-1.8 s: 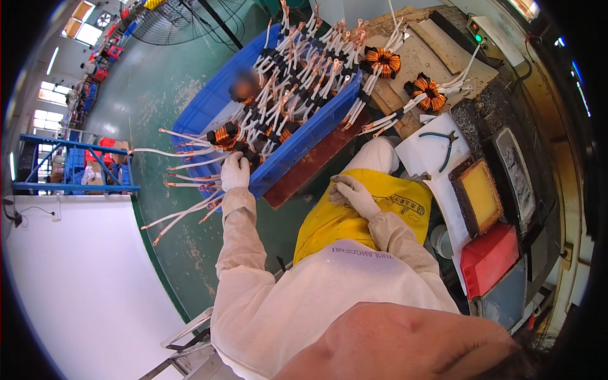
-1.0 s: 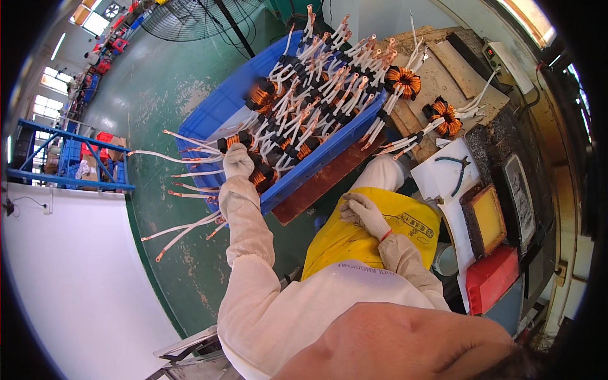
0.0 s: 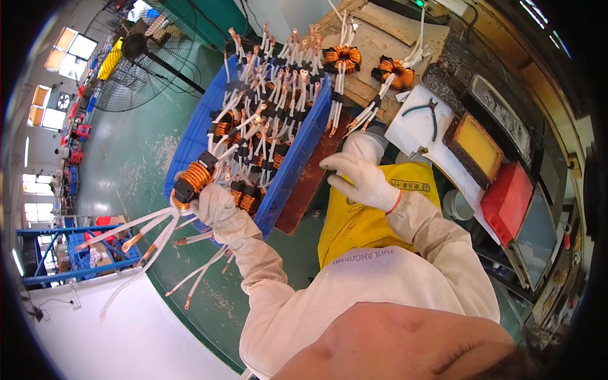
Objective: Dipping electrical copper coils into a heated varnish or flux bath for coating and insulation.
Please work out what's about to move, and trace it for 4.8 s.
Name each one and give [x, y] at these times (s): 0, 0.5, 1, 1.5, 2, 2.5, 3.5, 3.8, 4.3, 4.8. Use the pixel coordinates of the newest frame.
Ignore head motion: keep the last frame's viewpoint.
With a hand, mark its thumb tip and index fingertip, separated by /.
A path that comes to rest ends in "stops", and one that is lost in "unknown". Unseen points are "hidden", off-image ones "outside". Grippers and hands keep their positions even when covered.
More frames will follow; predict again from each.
copper toroidal coil with white leads: [194, 180] [246, 204] [394, 199] [421, 197] [425, 192] [426, 197] stops
left hand: [194, 214]/[190, 193] [217, 229]/[221, 181] [375, 196]/[396, 183] [418, 199]/[423, 211] [424, 216]/[423, 216] [377, 152]/[380, 143] [302, 113]/[301, 94] [311, 111]/[294, 91] [333, 130]/[350, 129] [396, 153]/[395, 158]
right hand: [334, 181]/[326, 167] [337, 176]/[332, 152] [425, 222]/[429, 210] [444, 218]/[452, 191] [424, 198]/[427, 183] [421, 207]/[425, 188] stops

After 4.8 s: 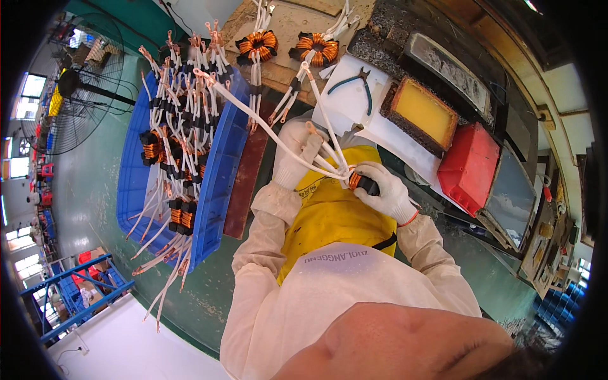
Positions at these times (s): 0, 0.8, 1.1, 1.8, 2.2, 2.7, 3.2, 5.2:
left hand: [320, 138]/[322, 142] [286, 134]/[290, 138] [296, 119]/[301, 119] [253, 109]/[277, 109] [175, 126]/[197, 105] [254, 119]/[271, 114] [294, 118]/[310, 125] [244, 137]/[260, 130]

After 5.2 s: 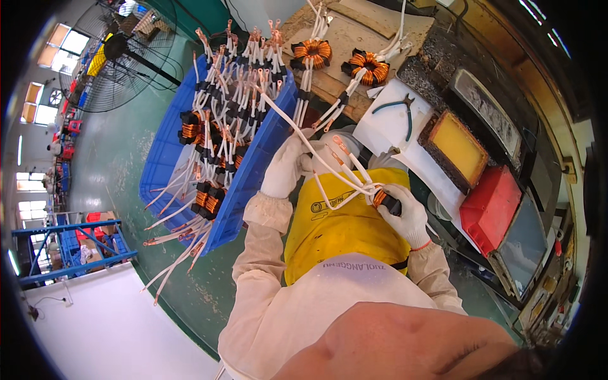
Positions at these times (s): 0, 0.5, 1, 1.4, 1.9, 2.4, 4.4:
copper toroidal coil with white leads: [386, 200] [384, 202] [390, 198] [394, 197] [393, 197] [389, 194] [507, 206]
left hand: [288, 137]/[303, 135] [211, 130]/[231, 123] [285, 151]/[298, 162] [341, 208]/[346, 217] [332, 202]/[336, 209] [327, 197]/[335, 193] [251, 221]/[248, 225]
right hand: [382, 210]/[388, 189] [381, 212]/[385, 191] [386, 206]/[391, 187] [394, 200]/[399, 182] [394, 199]/[401, 182] [386, 207]/[403, 181] [501, 219]/[520, 203]

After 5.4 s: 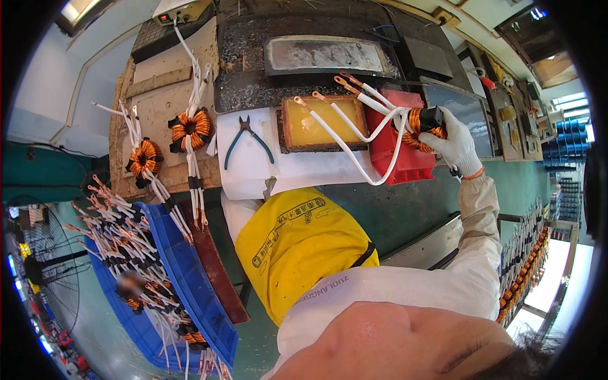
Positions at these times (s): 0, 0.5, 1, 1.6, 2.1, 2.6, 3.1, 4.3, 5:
copper toroidal coil with white leads: [422, 128] [423, 127] [422, 127] [423, 126] [423, 127] [424, 127] [421, 126] [414, 126] [408, 122]
left hand: [239, 306]/[240, 309] [247, 313]/[248, 316] [249, 315]/[249, 319] [255, 316]/[254, 320] [255, 315]/[252, 319] [254, 314]/[251, 317] [250, 307]/[245, 310] [342, 162]/[353, 148] [340, 164]/[352, 151]
right hand: [424, 138]/[434, 111] [425, 135]/[436, 111] [424, 134]/[435, 111] [425, 133]/[435, 110] [426, 135]/[435, 111] [424, 134]/[435, 109] [422, 135]/[433, 108] [417, 138]/[421, 109] [412, 133]/[416, 108]

